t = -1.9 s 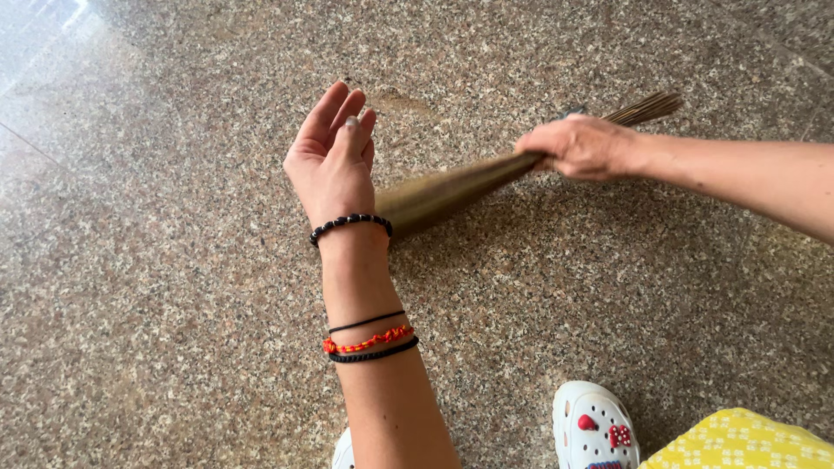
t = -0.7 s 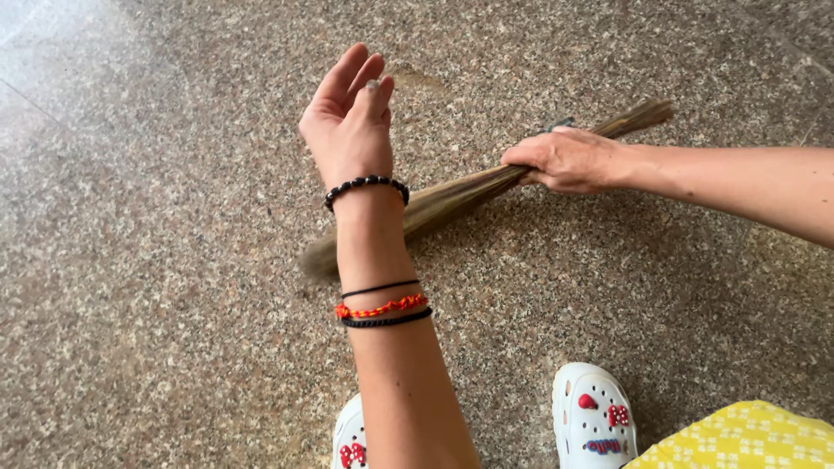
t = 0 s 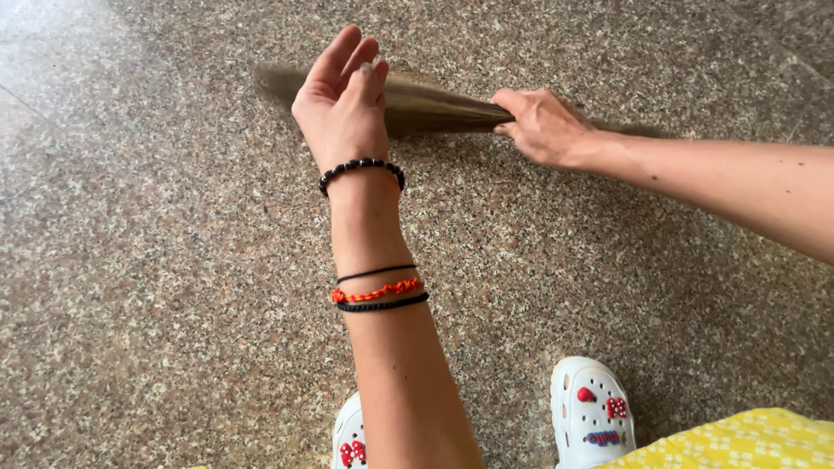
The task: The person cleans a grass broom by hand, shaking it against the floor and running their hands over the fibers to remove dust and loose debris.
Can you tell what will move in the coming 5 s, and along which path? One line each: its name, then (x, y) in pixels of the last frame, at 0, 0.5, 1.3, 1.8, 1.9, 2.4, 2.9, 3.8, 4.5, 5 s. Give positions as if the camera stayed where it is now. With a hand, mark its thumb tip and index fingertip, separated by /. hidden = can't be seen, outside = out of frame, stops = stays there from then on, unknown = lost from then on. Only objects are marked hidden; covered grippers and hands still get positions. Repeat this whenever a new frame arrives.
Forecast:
grass hand broom: (463, 115) (504, 110) (376, 140) (434, 145) (431, 146) (380, 145) (422, 169) (455, 148) (366, 75) (390, 55)
left hand: (366, 65)/(351, 27) (396, 41)/(379, 1) (380, 58)/(370, 11) (384, 58)/(378, 18) (382, 57)/(375, 18) (385, 59)/(376, 13) (389, 55)/(379, 12) (391, 67)/(374, 11) (359, 25)/outside (414, 1)/outside
right hand: (498, 119)/(503, 122) (500, 123)/(510, 133) (390, 169)/(400, 170) (430, 165)/(445, 170) (425, 174)/(440, 175) (422, 169)/(427, 172) (464, 159)/(453, 158) (462, 168)/(471, 171) (435, 100)/(441, 87) (481, 68)/(485, 53)

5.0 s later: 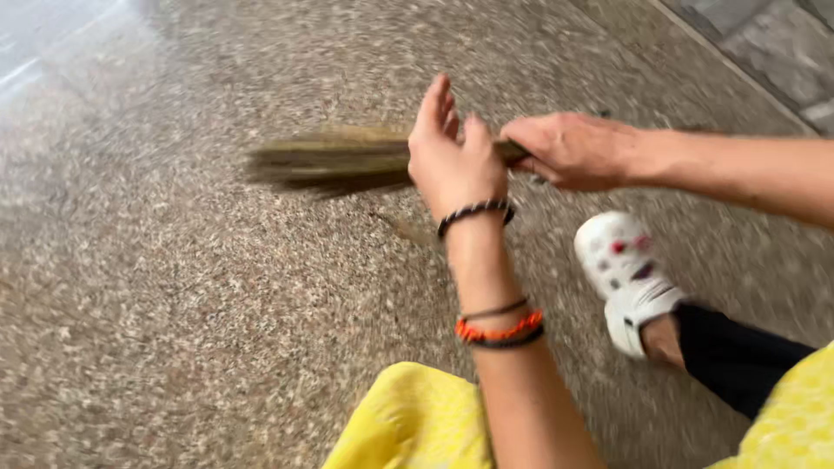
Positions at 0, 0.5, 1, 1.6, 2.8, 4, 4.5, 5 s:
grass hand broom: (437, 158) (563, 186) (508, 172) (412, 248) (316, 336) (366, 331) (371, 357) (352, 356)
left hand: (468, 124)/(437, 78) (469, 143)/(445, 95) (429, 212)/(382, 178) (341, 413)/(272, 420) outside outside outside outside
right hand: (519, 167)/(522, 154) (614, 172)/(610, 168) (545, 153)/(537, 146) (423, 225)/(409, 223) (326, 317)/(317, 303) (370, 324)/(363, 309) (377, 356)/(367, 333) (359, 359)/(355, 334)

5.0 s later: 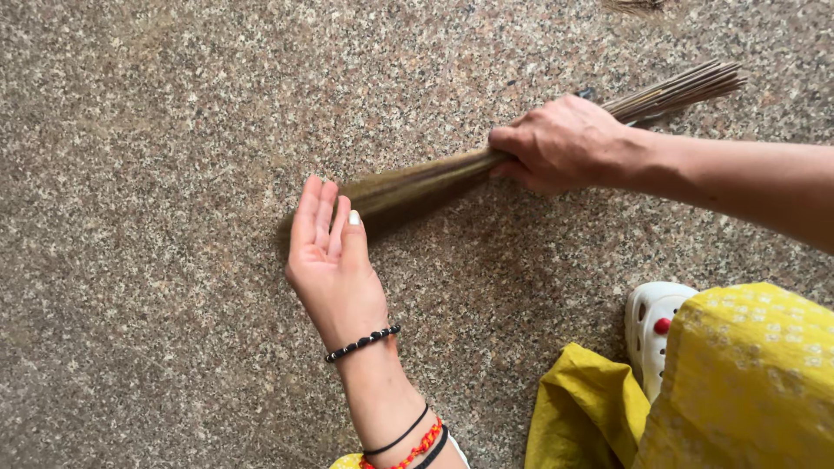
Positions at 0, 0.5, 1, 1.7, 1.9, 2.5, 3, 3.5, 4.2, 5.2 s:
grass hand broom: (495, 159) (447, 202) (427, 252) (409, 200) (408, 207) (392, 247) (415, 274) (419, 200) (421, 283) (412, 138)
left hand: (352, 216)/(311, 180) (340, 212)/(293, 177) (350, 222)/(299, 182) (325, 195)/(276, 165) (320, 158)/(290, 129) (363, 227)/(323, 153) (341, 183)/(293, 124) (306, 193)/(263, 132) (301, 195)/(251, 126) (279, 199)/(217, 132)
right hand: (495, 167)/(517, 156) (486, 196)/(495, 192) (454, 252)/(426, 239) (435, 208)/(416, 179) (432, 217)/(414, 188) (439, 246)/(411, 227) (460, 267)/(399, 260) (469, 208)/(424, 185) (460, 261)/(422, 264) (454, 141)/(422, 115)

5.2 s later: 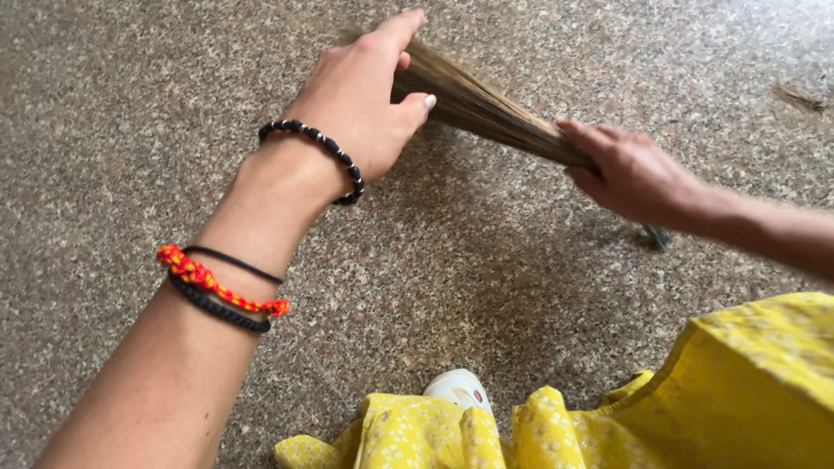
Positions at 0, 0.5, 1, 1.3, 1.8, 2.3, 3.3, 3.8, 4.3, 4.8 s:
grass hand broom: (534, 135) (510, 63) (350, 233) (370, 268) (378, 185) (361, 174) (349, 129) (357, 112) (355, 121) (438, 82)
left hand: (421, 99)/(412, 8) (397, 118)/(372, 34) (392, 119)/(363, 47) (387, 117)/(366, 50) (386, 126)/(377, 58) (385, 123)/(382, 49) (396, 132)/(399, 57) (400, 120)/(411, 51) (400, 116)/(409, 47) (394, 111)/(399, 36)
right hand: (569, 161)/(556, 122) (571, 71)/(581, 59) (396, 231)/(397, 211) (410, 252)/(361, 259) (424, 204)/(419, 203) (409, 198)/(412, 207) (404, 179)/(416, 168) (408, 172)/(403, 152) (406, 179)/(416, 166) (453, 117)/(451, 59)

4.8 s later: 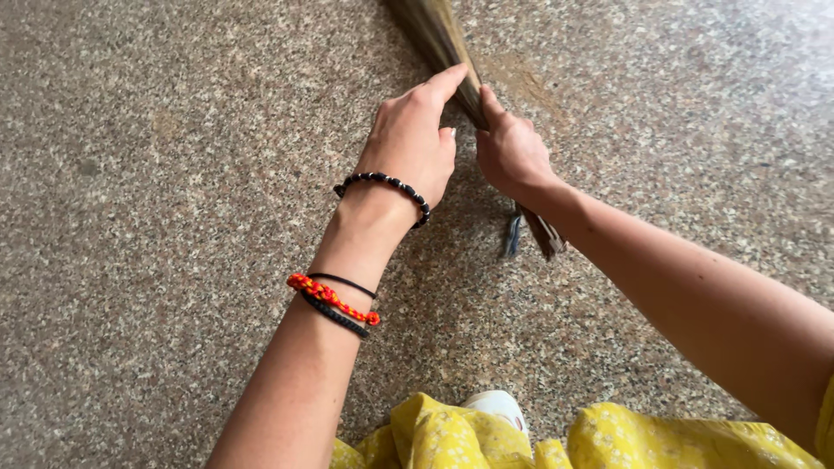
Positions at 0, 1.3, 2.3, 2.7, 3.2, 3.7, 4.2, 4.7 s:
grass hand broom: (472, 102) (514, 115) (524, 154) (523, 151) (524, 148) (505, 182) (547, 128) (517, 196)
left hand: (445, 128)/(460, 60) (447, 123)/(466, 54) (463, 127)/(482, 55) (463, 128)/(482, 59) (463, 128)/(482, 60) (462, 133)/(477, 63) (469, 129)/(482, 58) (476, 121)/(491, 69)
right hand: (482, 136)/(487, 82) (540, 163)/(533, 122) (558, 191)/(543, 154) (553, 196)/(542, 155) (559, 190)/(545, 150) (546, 214)/(523, 177) (580, 172)/(566, 131) (562, 232)/(536, 196)

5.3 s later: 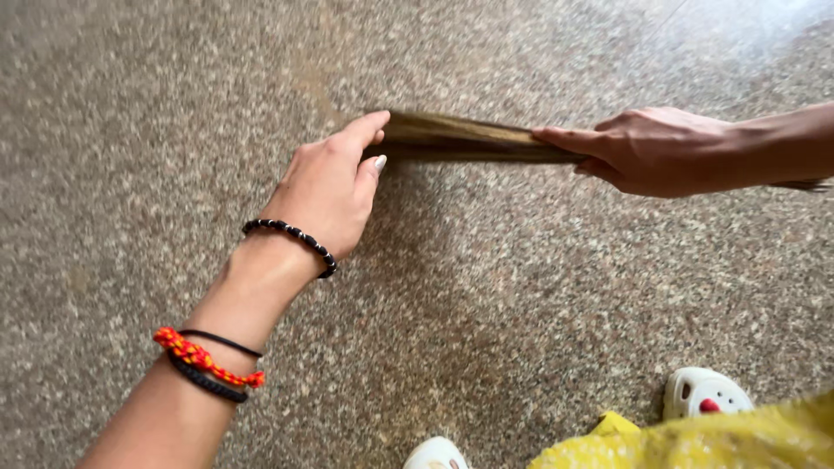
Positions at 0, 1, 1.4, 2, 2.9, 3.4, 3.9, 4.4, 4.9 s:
grass hand broom: (547, 145) (531, 234) (550, 259) (613, 236) (515, 276) (542, 219) (452, 274) (497, 220) (485, 277)
left hand: (375, 157)/(378, 113) (422, 165)/(439, 134) (443, 160)/(458, 130) (437, 152)/(453, 135) (427, 145)/(451, 123) (418, 124)/(447, 91) (437, 130)/(465, 103) (430, 122)/(457, 103) (436, 124)/(460, 102)
right hand: (575, 169)/(534, 138) (566, 253)/(534, 224) (601, 283)/(580, 249) (659, 263)/(626, 227) (554, 298)/(527, 269) (572, 247)/(559, 209) (493, 303)/(473, 268) (516, 243)/(503, 214) (532, 311)/(514, 268)

